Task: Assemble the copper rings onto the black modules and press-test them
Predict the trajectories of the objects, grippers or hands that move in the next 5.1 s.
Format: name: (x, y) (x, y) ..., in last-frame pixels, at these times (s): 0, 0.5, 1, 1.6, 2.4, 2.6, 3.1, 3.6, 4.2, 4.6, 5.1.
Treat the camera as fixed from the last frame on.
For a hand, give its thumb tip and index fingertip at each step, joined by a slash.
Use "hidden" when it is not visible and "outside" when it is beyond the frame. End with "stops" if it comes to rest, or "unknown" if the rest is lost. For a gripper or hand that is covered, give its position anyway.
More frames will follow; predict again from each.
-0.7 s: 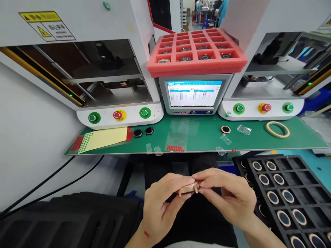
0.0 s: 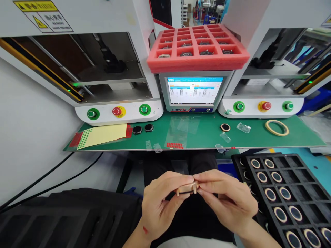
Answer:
black watch module with copper ring: (187, 189) (166, 154) (178, 154) (194, 163) (200, 168) (213, 169) (312, 207) (315, 211) (311, 210) (309, 208) (309, 208)
black watch module with copper ring: (225, 127) (225, 127) (225, 127) (225, 127) (225, 127) (225, 127) (225, 127) (225, 127) (225, 127) (225, 126) (201, 165)
clear protective film: (220, 148) (220, 148) (220, 148) (216, 152) (199, 167) hidden hidden hidden hidden hidden hidden
left hand: (187, 191)/(193, 181) (166, 154)/(167, 149) (178, 154)/(178, 150) (197, 159)/(198, 161) (201, 168)/(202, 163) (213, 170)/(207, 158) (216, 175)/(216, 174) (212, 176)/(210, 173) (207, 176)/(210, 175) (199, 177)/(203, 176) (197, 165)/(209, 168)
right hand: (199, 188)/(197, 189) (182, 200)/(182, 202) (181, 193)/(189, 184) (218, 151)/(218, 159) (199, 169)/(202, 166) (215, 165)/(214, 169) (305, 200)/(312, 200) (302, 207)/(309, 205) (287, 177)/(291, 175) (222, 122)/(225, 119) (205, 175)/(203, 150)

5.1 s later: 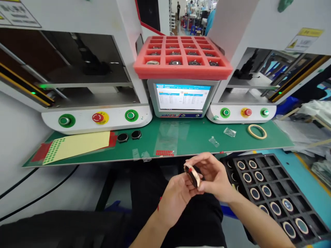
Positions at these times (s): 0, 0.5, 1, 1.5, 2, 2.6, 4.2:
black watch module with copper ring: (192, 176) (185, 202) (192, 204) (193, 203) (193, 205) (194, 208) (161, 173)
left hand: (188, 177)/(200, 178) (190, 204)/(191, 194) (190, 207)/(196, 195) (187, 208)/(195, 196) (189, 209)/(194, 199) (191, 211)/(196, 200) (164, 176)/(163, 168)
right hand: (197, 187)/(194, 160) (200, 202)/(191, 191) (199, 202)/(196, 194) (199, 204)/(198, 197) (201, 206)/(199, 196) (203, 209)/(199, 207) (156, 243)/(169, 229)

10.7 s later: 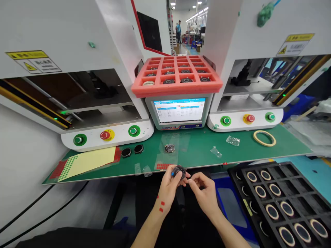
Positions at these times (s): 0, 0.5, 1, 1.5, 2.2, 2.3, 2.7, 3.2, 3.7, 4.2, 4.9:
black watch module with copper ring: (179, 173) (181, 182) (176, 173) (203, 158) (161, 196) (159, 197) (152, 197) (154, 198) (136, 181) (131, 186) (141, 193)
clear protective film with blue tab: (176, 172) (181, 180) (204, 166) (208, 163) stops
left hand: (182, 169)/(182, 170) (175, 181)/(181, 175) (174, 168)/(180, 168) (205, 152)/(205, 156) (159, 187)/(167, 190) (156, 189)/(165, 192) (147, 190)/(159, 191) (154, 191)/(162, 193) (136, 182)/(137, 173) (131, 186)/(132, 178) (139, 192)/(146, 187)
right hand: (188, 178)/(189, 183) (182, 182)/(183, 185) (208, 169)/(208, 177) (212, 167)/(209, 172) (165, 152)/(165, 148) (164, 152)/(164, 147) (178, 143)/(178, 139) (189, 176)/(185, 170) (148, 237)/(147, 234) (149, 240)/(146, 243) (173, 220)/(171, 225)

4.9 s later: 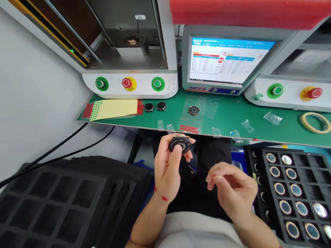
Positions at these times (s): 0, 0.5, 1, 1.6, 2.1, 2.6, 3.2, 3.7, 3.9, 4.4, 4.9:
black watch module with copper ring: (179, 144) (181, 145) (193, 143) (188, 135) (189, 138) (191, 141) (198, 140) (198, 136) (196, 138) (192, 143) (188, 148)
left hand: (179, 143)/(184, 140) (183, 144)/(184, 141) (198, 140)/(196, 138) (188, 136)/(187, 127) (190, 140)/(190, 130) (194, 139)/(193, 136) (202, 139)/(200, 136) (197, 138)/(200, 132) (195, 142)/(197, 140) (199, 140)/(200, 135) (191, 148)/(189, 146)
right hand: (213, 176)/(214, 180) (253, 140)/(247, 142) (258, 137)/(251, 140) (199, 177)/(198, 174) (204, 187)/(203, 192) (264, 137)/(258, 140) (259, 137)/(255, 137) (201, 175)/(196, 170) (200, 175)/(198, 172) (199, 179)/(198, 182) (264, 137)/(258, 140)

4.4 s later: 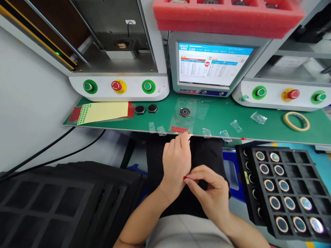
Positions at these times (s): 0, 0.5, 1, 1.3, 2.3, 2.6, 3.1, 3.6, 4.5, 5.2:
black watch module with copper ring: (182, 144) (178, 149) (175, 148) (184, 147) hidden hidden (175, 147) (183, 156) (188, 170) (191, 173)
left hand: (188, 140)/(189, 136) (181, 149)/(180, 147) (177, 146)/(179, 147) (183, 147)/(188, 145) (187, 146)/(188, 147) (186, 146)/(188, 146) (176, 146)/(180, 142) (186, 156)/(188, 153) (191, 192)/(185, 152) (195, 192)/(190, 160)
right hand: (187, 179)/(185, 182) (252, 137)/(247, 140) (250, 135)/(247, 136) (196, 134)/(195, 135) (188, 130)/(188, 131) (189, 129)/(189, 132) (190, 143)/(192, 150) (205, 164)/(204, 168) (197, 174)/(199, 178) (195, 176)/(196, 180)

